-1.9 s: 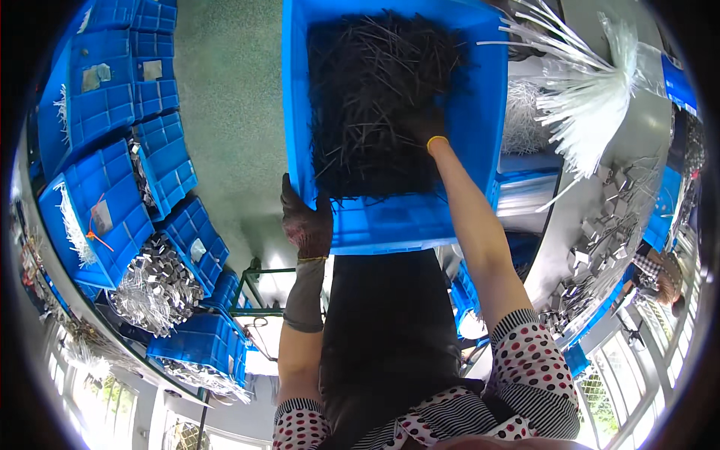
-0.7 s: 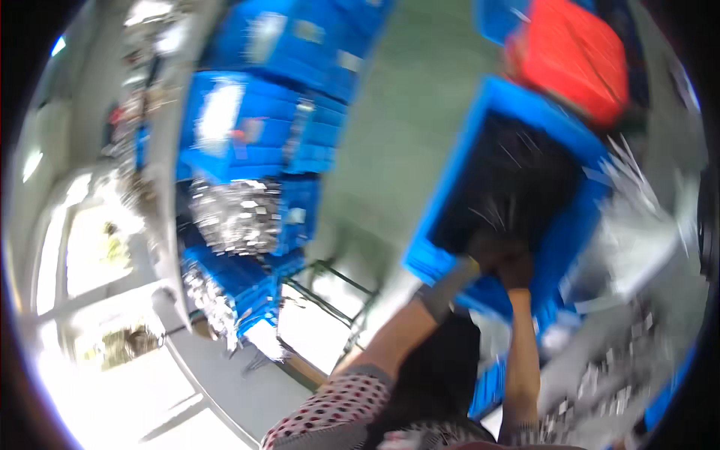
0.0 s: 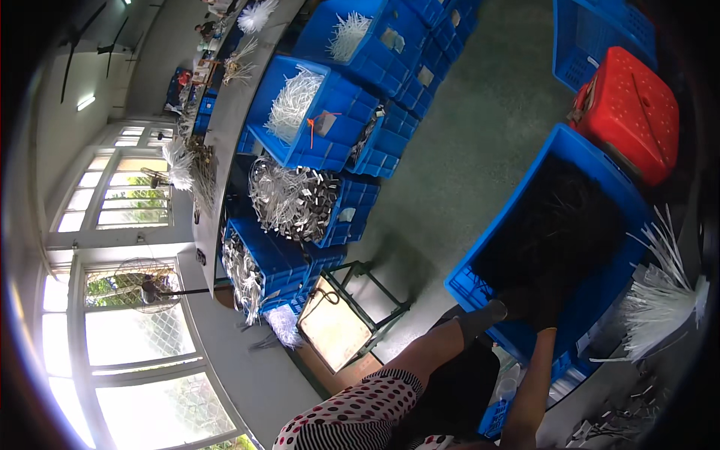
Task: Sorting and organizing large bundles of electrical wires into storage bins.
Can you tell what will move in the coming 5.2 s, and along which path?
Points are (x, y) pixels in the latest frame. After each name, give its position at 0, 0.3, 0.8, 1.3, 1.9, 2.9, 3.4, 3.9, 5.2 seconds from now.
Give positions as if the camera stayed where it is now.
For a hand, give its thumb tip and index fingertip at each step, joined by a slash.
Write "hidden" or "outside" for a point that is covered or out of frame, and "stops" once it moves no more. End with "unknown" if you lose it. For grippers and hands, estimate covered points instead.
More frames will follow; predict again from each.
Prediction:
bundle of black sleeves: (544, 266) (536, 258) (523, 246) (527, 262) (531, 284) (523, 269) (524, 282) (529, 293) (514, 260)
left hand: (528, 307)/(532, 301) (529, 307)/(537, 297) (518, 274)/(518, 263) (511, 294)/(510, 289) (529, 311)/(529, 307) (537, 271)/(539, 268) (525, 303)/(530, 299) (524, 313)/(523, 311) (528, 255)/(528, 261)
right hand: (538, 290)/(543, 276) (550, 287)/(561, 278) (569, 282)/(574, 273) (511, 291)/(516, 273) (527, 287)/(533, 275) (512, 313)/(517, 303) (519, 305)/(520, 301) (568, 281)/(571, 272) (530, 295)/(525, 293)

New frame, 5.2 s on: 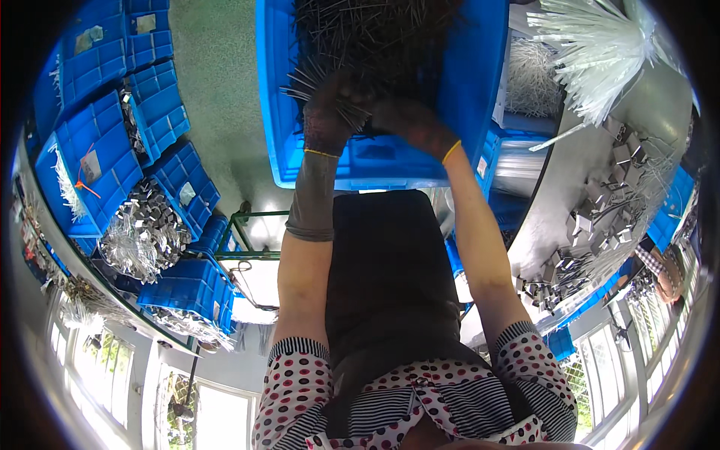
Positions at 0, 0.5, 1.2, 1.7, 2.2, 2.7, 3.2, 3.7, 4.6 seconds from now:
bundle of black sleeves: (324, 96) (353, 103) hidden hidden hidden (433, 308) (437, 349) (468, 352) (451, 340)
left hand: (336, 77)/(341, 82) (366, 109)/(357, 84) (381, 190)/(360, 162) (453, 290)/(462, 266) (433, 321)/(437, 307) (407, 330)/(407, 325) (407, 359)/(406, 358) (449, 362)/(446, 358) (437, 348)/(431, 343)
right hand: (381, 113)/(376, 114) (412, 141)/(406, 130) (371, 197)/(361, 156) (419, 231)/(404, 211) (488, 282)/(494, 265) (471, 330)/(474, 319) (432, 334)/(434, 328) (458, 352)/(458, 350) (434, 361)/(438, 358)

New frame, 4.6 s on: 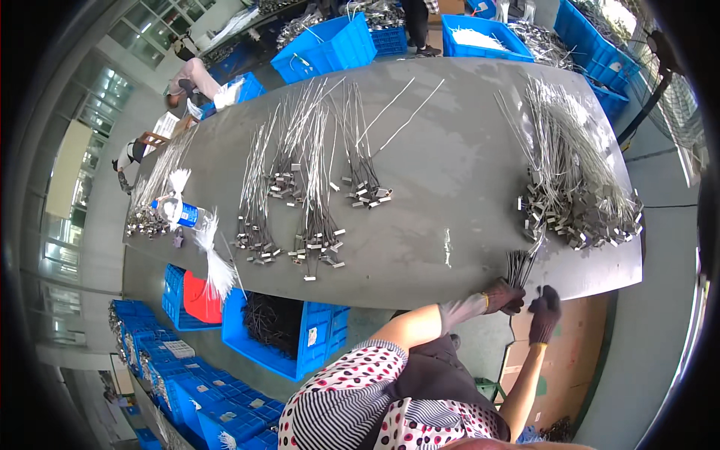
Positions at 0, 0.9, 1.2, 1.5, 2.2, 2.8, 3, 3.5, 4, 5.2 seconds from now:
bundle of black sleeves: (519, 271) (477, 235) (462, 232) (447, 228) (426, 209) (416, 212) (411, 206) (408, 205) (423, 208) (441, 201)
white wire with metal end block: (537, 245) (495, 326) (487, 324) (481, 311) (473, 298) (468, 301) (465, 297) (463, 292) (467, 292) (429, 177)
left hand: (524, 293)/(522, 299) (500, 243)/(502, 245) (484, 241)/(484, 242) (472, 238)/(474, 241) (451, 215)/(453, 218) (441, 216)/(443, 216) (437, 212)/(438, 213) (434, 209)/(435, 208) (447, 218)/(448, 219) (458, 221)/(454, 227)
right hand: (542, 298)/(546, 287) (477, 411)/(471, 416) (481, 409)/(477, 414) (488, 401)/(486, 403) (491, 395)/(489, 401) (490, 386)/(487, 392) (490, 390)/(487, 396) (489, 374)/(488, 379) (495, 373)/(493, 378) (529, 247)/(537, 250)

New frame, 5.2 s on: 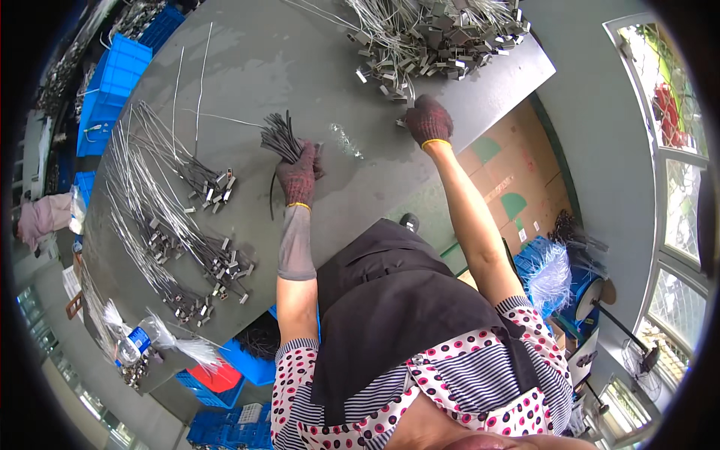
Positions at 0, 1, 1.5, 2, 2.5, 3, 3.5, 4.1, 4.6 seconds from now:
bundle of black sleeves: (282, 139) (380, 144) (397, 133) (344, 114) (312, 132) (340, 141) (326, 119) (389, 127) (343, 110)
white wire with metal end block: (403, 73) (423, 119) (446, 196) (439, 205) (419, 203) (332, 110) (285, 101) (273, 102) (273, 102)
white wire with metal end block: hidden hidden hidden hidden hidden hidden (404, 79) (427, 161) (442, 201)
left hand: (313, 143)/(315, 151) (408, 161)/(408, 161) (426, 150)/(429, 149) (378, 121)/(379, 114) (346, 128)/(346, 125) (372, 146)/(375, 144) (334, 134)/(327, 140) (417, 141)/(419, 144) (375, 110)/(378, 114)
right hand: (408, 111)/(419, 106) (446, 171)/(440, 171) (467, 295)/(465, 305) (474, 284)/(472, 292) (478, 276)/(480, 285) (421, 185)/(423, 174) (414, 112)/(420, 107) (465, 258)/(461, 261) (481, 283)/(477, 288)

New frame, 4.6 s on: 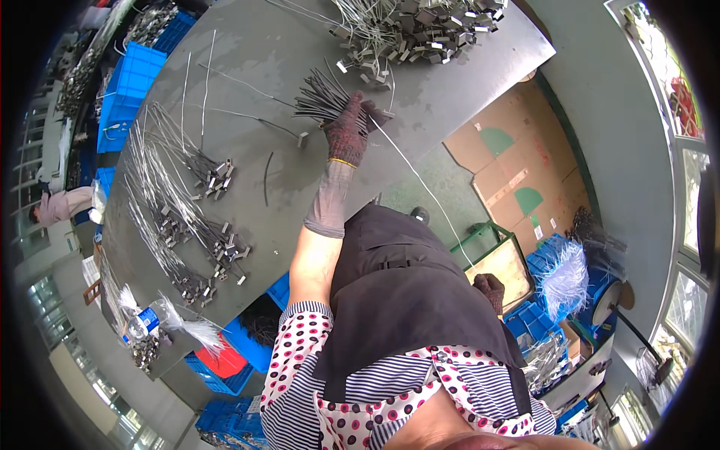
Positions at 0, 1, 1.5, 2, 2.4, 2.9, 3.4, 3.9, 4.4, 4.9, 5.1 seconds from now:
bundle of black sleeves: (326, 100) (328, 112) (355, 112) (357, 98) (329, 103) (284, 118) (274, 120) (337, 121) (329, 105) (305, 105) (308, 107)
white wire with metal end block: (424, 184) (279, 87) stops
white wire with metal end block: hidden (383, 63) (396, 100) (429, 176) (425, 184) (393, 175) (382, 169) (377, 136) (301, 80) (284, 68) (288, 64)
left hand: (357, 97)/(362, 102) (339, 124)/(334, 132) (381, 128)/(386, 121) (390, 105)/(394, 105) (361, 102)/(364, 102) (314, 106)/(320, 107) (299, 106)/(307, 110) (371, 122)/(375, 124) (354, 119)/(359, 113) (316, 118)/(311, 120) (338, 113)/(337, 110)
right hand: (480, 276)/(476, 282) (378, 100)/(404, 88) (426, 174)/(420, 171) (469, 281)/(468, 286) (475, 274)/(475, 279) (465, 253)/(468, 258) (463, 253)/(467, 257) (451, 214)/(450, 214) (369, 84)/(387, 80) (387, 84)/(387, 78) (392, 89)/(392, 82)

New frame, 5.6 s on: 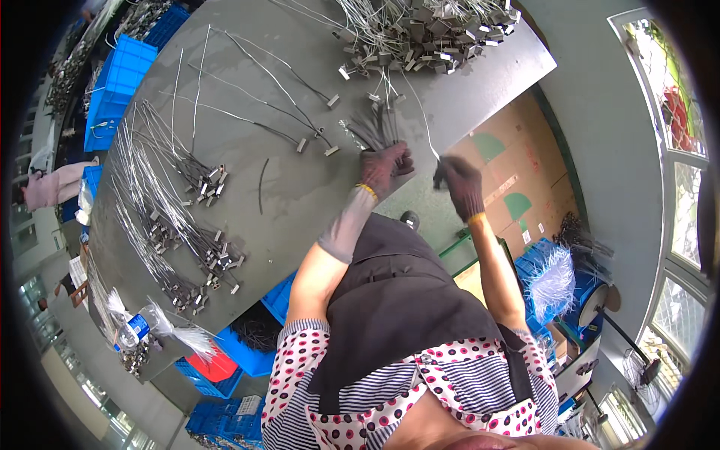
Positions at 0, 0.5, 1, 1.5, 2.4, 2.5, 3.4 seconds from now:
bundle of black sleeves: (374, 130) (377, 118) (336, 118) (326, 131) (267, 111) (290, 110) (184, 117)
white wire with metal end block: (419, 101) (434, 182) (424, 195) (355, 131) (333, 134) (351, 137) (306, 111)
left hand: (403, 145)/(406, 147) (412, 128)/(414, 127) (372, 120)/(378, 117) (365, 129)/(370, 130) (310, 108)/(313, 110) (328, 114)/(332, 115) (216, 105)/(217, 107)
right hand: (446, 165)/(439, 166) (470, 286)/(469, 288) (474, 266)/(475, 274) (424, 183)/(428, 193) (437, 236)/(434, 230) (414, 213)/(413, 200) (377, 154)/(378, 146)

